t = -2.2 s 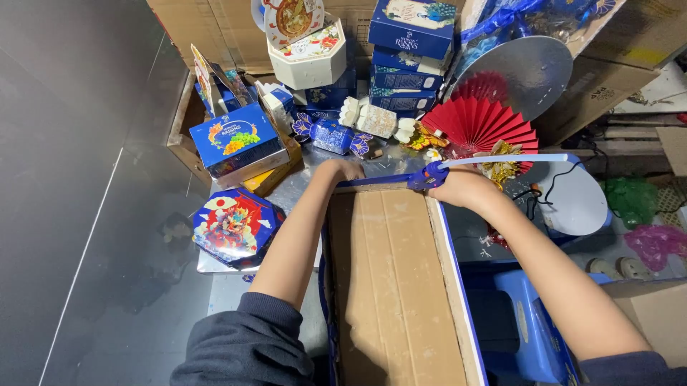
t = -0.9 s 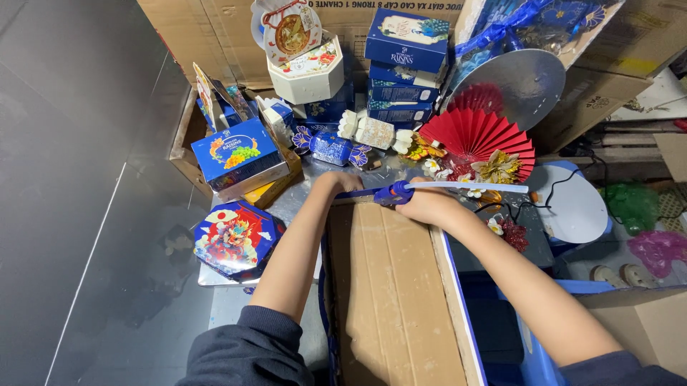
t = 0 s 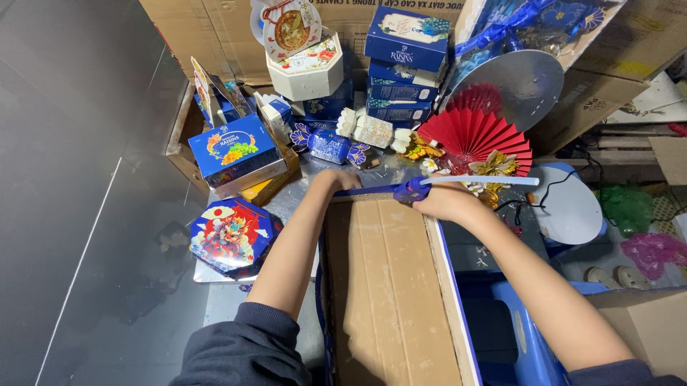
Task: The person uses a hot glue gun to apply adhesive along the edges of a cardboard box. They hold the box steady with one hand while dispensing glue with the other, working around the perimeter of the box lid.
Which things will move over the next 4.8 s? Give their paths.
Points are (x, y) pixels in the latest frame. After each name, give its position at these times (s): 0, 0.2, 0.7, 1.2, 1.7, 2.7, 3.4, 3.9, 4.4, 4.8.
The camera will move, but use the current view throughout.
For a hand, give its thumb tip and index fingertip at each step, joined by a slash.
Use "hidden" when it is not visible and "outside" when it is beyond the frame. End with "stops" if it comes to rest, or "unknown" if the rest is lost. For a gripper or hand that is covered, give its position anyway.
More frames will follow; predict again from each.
blue hot glue gun: (411, 191) (379, 195) (359, 195) (359, 203) (359, 202) (387, 187) (417, 184) (425, 186) (376, 194) (385, 192)
right hand: (409, 207)/(420, 199) (373, 214)/(386, 210) (353, 215)/(367, 223) (349, 221)/(366, 230) (349, 214)/(362, 214) (387, 204)/(395, 196) (417, 196)/(424, 188) (422, 195)/(434, 191) (370, 216)/(381, 225) (383, 211)/(393, 201)

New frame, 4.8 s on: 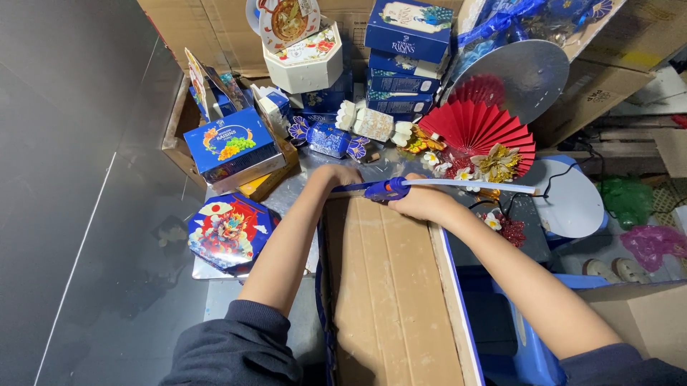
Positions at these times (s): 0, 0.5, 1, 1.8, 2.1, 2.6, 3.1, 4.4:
blue hot glue gun: (388, 190) (411, 187) (415, 186) (419, 186) (424, 187) (424, 183) (420, 188) (381, 199)
left hand: (366, 189)/(362, 188) (366, 190)/(362, 189) (363, 191)/(360, 189) (366, 190)/(361, 189) (362, 192)/(359, 191) (358, 195)/(359, 192) (379, 176)/(380, 178) (385, 182)/(382, 190)
right hand: (386, 209)/(396, 199) (414, 208)/(422, 199) (417, 206)/(428, 214) (423, 205)/(427, 196) (431, 201)/(437, 190) (428, 200)/(430, 193) (421, 206)/(426, 204) (381, 214)/(391, 208)

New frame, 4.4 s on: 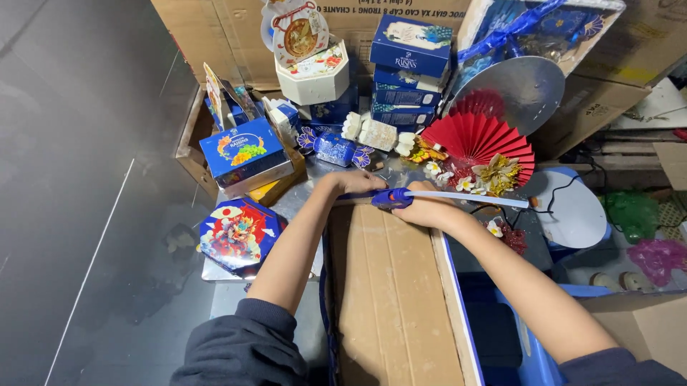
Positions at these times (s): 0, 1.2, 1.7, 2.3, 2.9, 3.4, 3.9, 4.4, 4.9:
blue-edged cardboard box lid: (394, 302) (392, 304) (394, 304) (393, 303) (394, 299) (393, 295) (395, 289) (394, 287) (389, 279)
blue hot glue gun: (392, 198) (426, 193) (366, 208) (408, 195) (436, 195) (441, 210) (489, 215) (528, 292) (565, 297)
left hand: (394, 186)/(391, 194) (395, 188)/(391, 195) (386, 185)/(391, 188) (390, 188)/(396, 190) (390, 187)/(396, 188) (389, 187)/(394, 188) (387, 187)/(396, 195) (355, 167)/(349, 158) (301, 197)/(305, 196)
right hand: (392, 212)/(401, 208) (419, 207)/(429, 202) (368, 215)/(372, 222) (414, 208)/(424, 204) (443, 204)/(448, 202) (454, 221)/(457, 217) (468, 233)/(489, 248) (498, 286)/(493, 285) (534, 287)/(531, 293)

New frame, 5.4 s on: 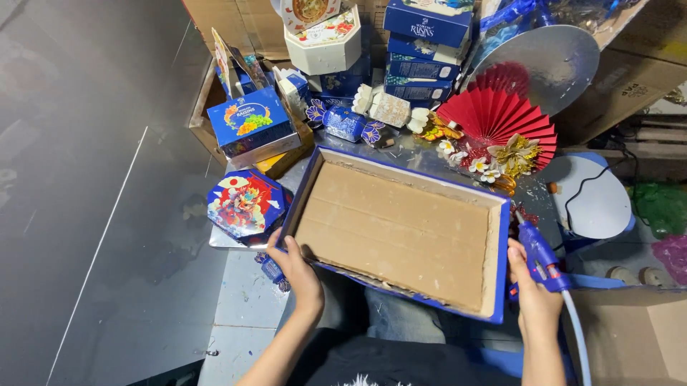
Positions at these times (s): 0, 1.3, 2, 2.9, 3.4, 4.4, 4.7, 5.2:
blue-edged cardboard box lid: (395, 234) (406, 214) (406, 214) (405, 219) (407, 216) stops
blue hot glue gun: (540, 257) (356, 163) (358, 159) (380, 172) (381, 177) (350, 158) (354, 158) (346, 156)
left hand: (285, 240)/(280, 232) (308, 164)/(312, 166) (307, 166)/(310, 168) (310, 162)/(312, 167) (311, 160)/(313, 166) (314, 159)/(311, 166) (310, 161)/(311, 164) (309, 163)/(310, 167)
right hand: (512, 251)/(515, 242) (351, 180)/(364, 187) (359, 171)/(370, 171) (377, 183)/(379, 178) (379, 186)/(382, 178) (350, 173)/(363, 173) (358, 171)/(367, 165) (352, 169)/(361, 173)

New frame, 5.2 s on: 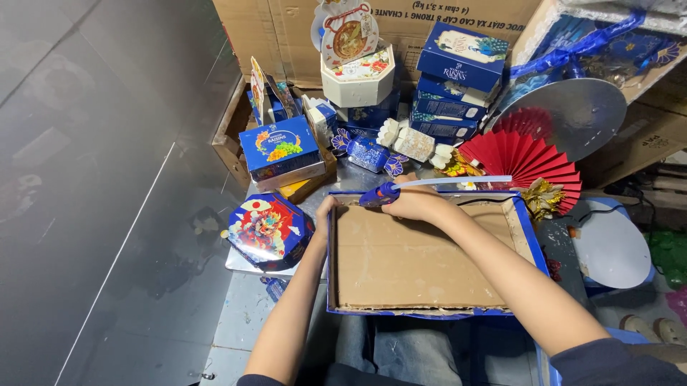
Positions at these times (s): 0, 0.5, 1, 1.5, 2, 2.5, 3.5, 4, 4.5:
blue-edged cardboard box lid: (433, 253) (431, 256) (432, 258) (431, 258) (427, 256) (426, 260) (426, 258) (428, 283) (433, 295)
blue hot glue gun: (379, 195) (385, 196) (381, 196) (421, 199) (513, 202) (599, 230) (616, 313) (586, 305) (530, 287)
left hand: (337, 196)/(338, 200) (339, 196)/(337, 202) (339, 196)/(339, 202) (337, 194)/(336, 200) (339, 198)/(341, 200) (351, 210)/(338, 215) (350, 211)/(336, 216) (335, 300)/(339, 281) (347, 200)/(360, 192)
right hand: (384, 208)/(392, 212) (392, 210)/(398, 204) (386, 210)/(395, 201) (431, 209)/(436, 203) (509, 220)/(524, 215) (569, 236)/(583, 255) (581, 305)/(583, 303) (559, 296)/(548, 290) (507, 284)/(509, 275)

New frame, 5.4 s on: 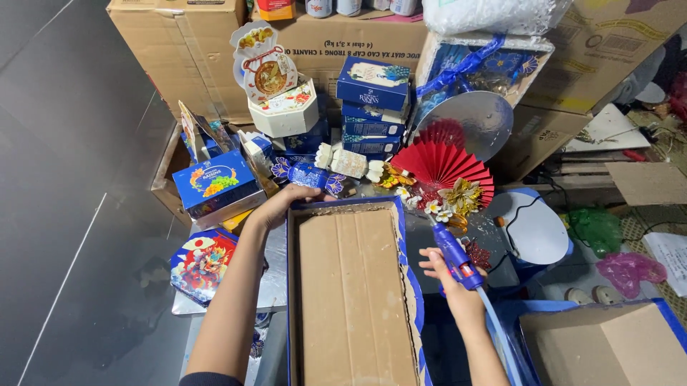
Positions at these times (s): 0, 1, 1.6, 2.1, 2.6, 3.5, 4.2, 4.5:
blue-edged cardboard box lid: (352, 300) (348, 304) (364, 319) (353, 312) (357, 274) (367, 260) (371, 260) (371, 256)
blue hot glue gun: (456, 256) (373, 282) (341, 223) (465, 236) (528, 290) (499, 240) (348, 215) (343, 210)
left hand: (320, 190)/(334, 200) (344, 200)/(322, 193) (338, 217)/(338, 218) (338, 220)/(331, 222) (295, 209)/(294, 218) (290, 214)/(293, 212) (306, 212)/(308, 214) (309, 212)/(311, 211)
right hand: (431, 253)/(422, 252) (377, 273)/(376, 269) (333, 241)/(346, 238) (434, 251)/(440, 246) (499, 286)/(499, 288) (477, 245)/(480, 241) (343, 229)/(344, 222) (338, 225)/(351, 225)

